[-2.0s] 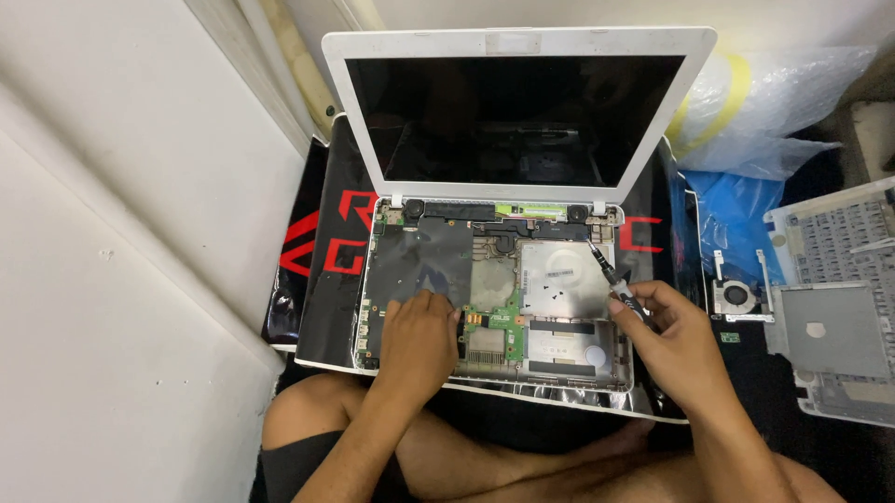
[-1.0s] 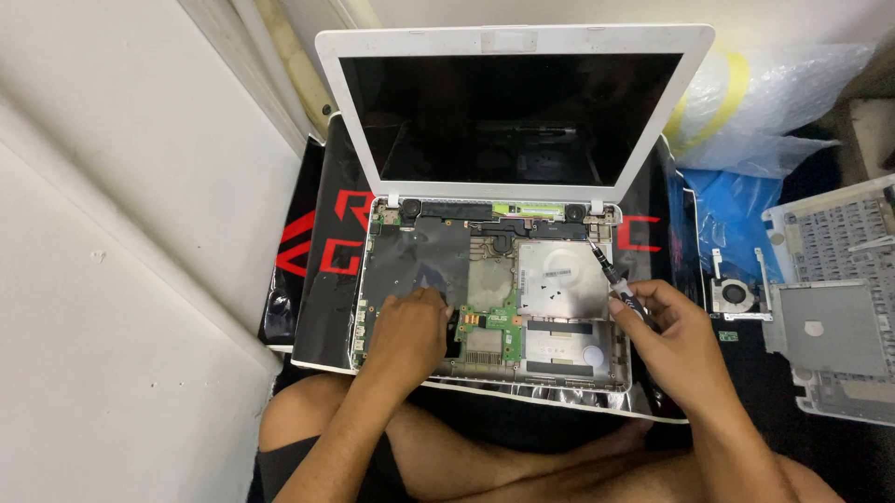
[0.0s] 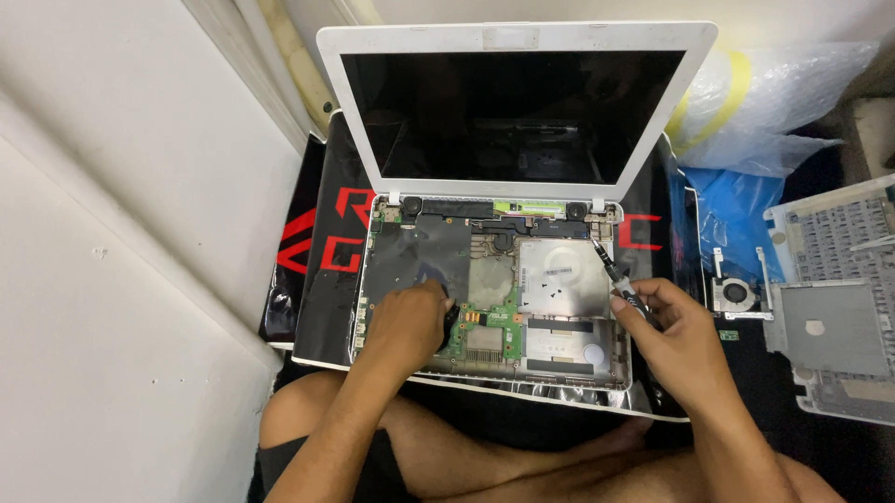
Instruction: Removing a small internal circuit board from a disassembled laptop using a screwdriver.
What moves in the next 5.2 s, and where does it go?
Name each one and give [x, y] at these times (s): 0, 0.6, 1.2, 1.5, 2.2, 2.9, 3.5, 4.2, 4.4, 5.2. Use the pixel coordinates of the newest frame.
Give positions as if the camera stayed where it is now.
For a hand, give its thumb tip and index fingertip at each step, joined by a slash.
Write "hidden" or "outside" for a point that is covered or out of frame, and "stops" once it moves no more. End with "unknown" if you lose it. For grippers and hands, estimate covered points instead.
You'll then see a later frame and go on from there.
black and silver precision screwdriver: [622, 285] [488, 360] [475, 353] [547, 328] [514, 338] [523, 336] [513, 343] [557, 321] [620, 279] [687, 293]
short black ribbon cable: [450, 324] [441, 325] [441, 316] [439, 312] [439, 309] [440, 307] [440, 309] [445, 307] [446, 312] [447, 314]
left hand: [442, 301]/[435, 309] [444, 299]/[437, 309] [436, 328]/[426, 325] [424, 319]/[419, 320] [419, 313]/[416, 315] [421, 314]/[417, 316] [423, 314]/[418, 316] [423, 315]/[420, 316] [424, 317]/[420, 319] [431, 323]/[428, 313]
right hand: [613, 305]/[616, 294] [485, 364]/[453, 348] [475, 356]/[465, 376] [530, 337]/[508, 341] [490, 354]/[464, 315] [500, 350]/[466, 312] [488, 355]/[462, 311] [527, 331]/[503, 310] [610, 315]/[620, 278] [714, 269]/[741, 238]

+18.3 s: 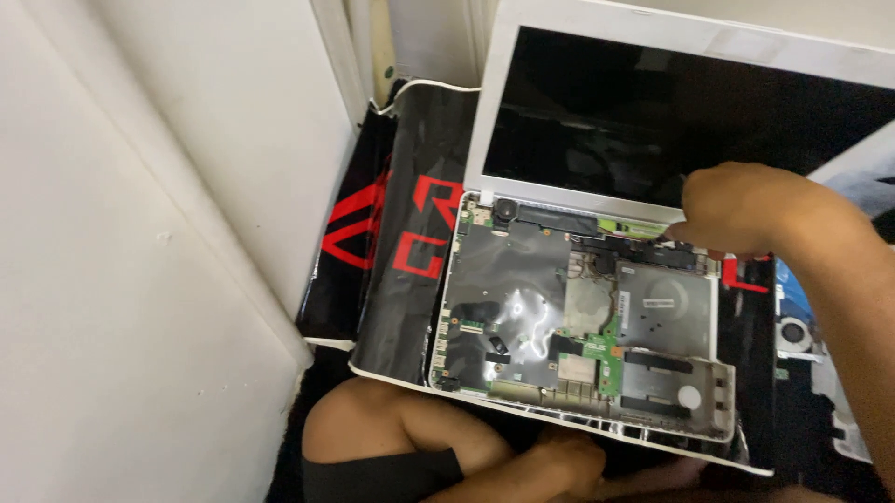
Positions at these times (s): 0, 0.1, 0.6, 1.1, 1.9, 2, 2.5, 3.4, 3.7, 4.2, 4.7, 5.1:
right hand: [685, 235]/[726, 264] [681, 231]/[726, 261] [689, 231]/[729, 258] [717, 245]/[761, 257] [681, 350]/[682, 339] [678, 348]/[681, 336] [633, 348]/[673, 339] [651, 331]/[658, 337] [658, 294]/[621, 261] [659, 340]/[692, 316] [681, 327]/[689, 311] [651, 329]/[690, 321]

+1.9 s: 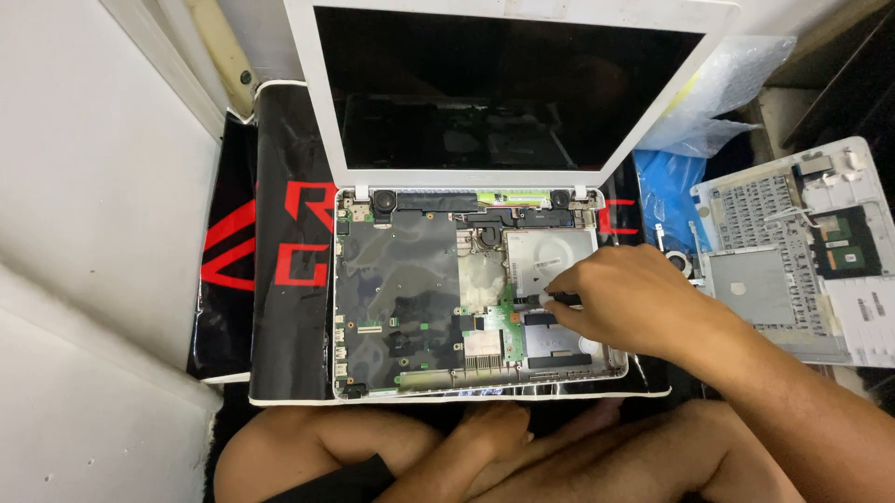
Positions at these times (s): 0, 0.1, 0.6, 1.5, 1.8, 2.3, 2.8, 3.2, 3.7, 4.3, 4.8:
black and silver precision screwdriver: [557, 298] [555, 295] hidden hidden hidden [550, 287] [549, 285] [548, 287] [542, 290] [538, 291] [536, 297]
left hand: [526, 438]/[510, 438] [527, 439]/[512, 439] [526, 438]/[507, 437] [586, 486]/[584, 482] [516, 318]/[512, 264] [545, 302]/[525, 291] [533, 299]/[541, 281] [537, 292]/[529, 288] [560, 324]/[523, 292] [541, 312]/[527, 292] [547, 319]/[521, 291]
right hand: [559, 305]/[561, 294] [556, 304]/[560, 291] [520, 314]/[552, 296] [532, 294]/[539, 298] [499, 265]/[473, 238] [533, 302]/[552, 274] [546, 286]/[546, 271] [526, 293]/[553, 279] [513, 310]/[539, 286] [514, 309]/[538, 287] [510, 314]/[533, 291]

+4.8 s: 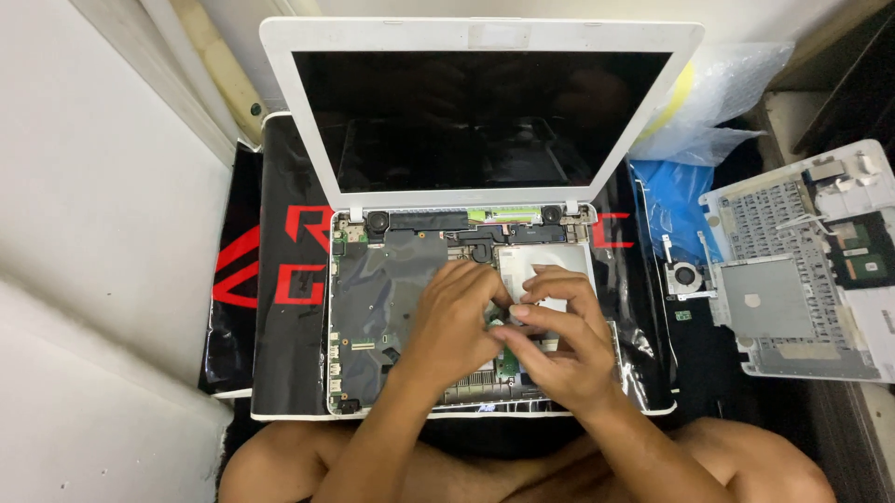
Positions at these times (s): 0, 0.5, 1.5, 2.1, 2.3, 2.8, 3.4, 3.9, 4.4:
black and silver precision screwdriver: [517, 313] [521, 308] [509, 301] [531, 294] [531, 290] [528, 289] [531, 285] [529, 287] [532, 294]
left hand: [532, 335]/[506, 307] [540, 330]/[512, 303] [504, 315]/[494, 297] [483, 327]/[492, 287] [449, 319]/[465, 301] [430, 364]/[436, 345] [441, 362]/[444, 349] [455, 347]/[449, 333] [431, 352]/[422, 353]
right hand: [493, 330]/[512, 308] [499, 326]/[521, 302] [501, 321]/[508, 296] [543, 300]/[539, 266] [525, 299]/[543, 266] [529, 308]/[528, 266] [540, 296]/[542, 252] [537, 299]/[543, 252] [523, 308]/[545, 268]

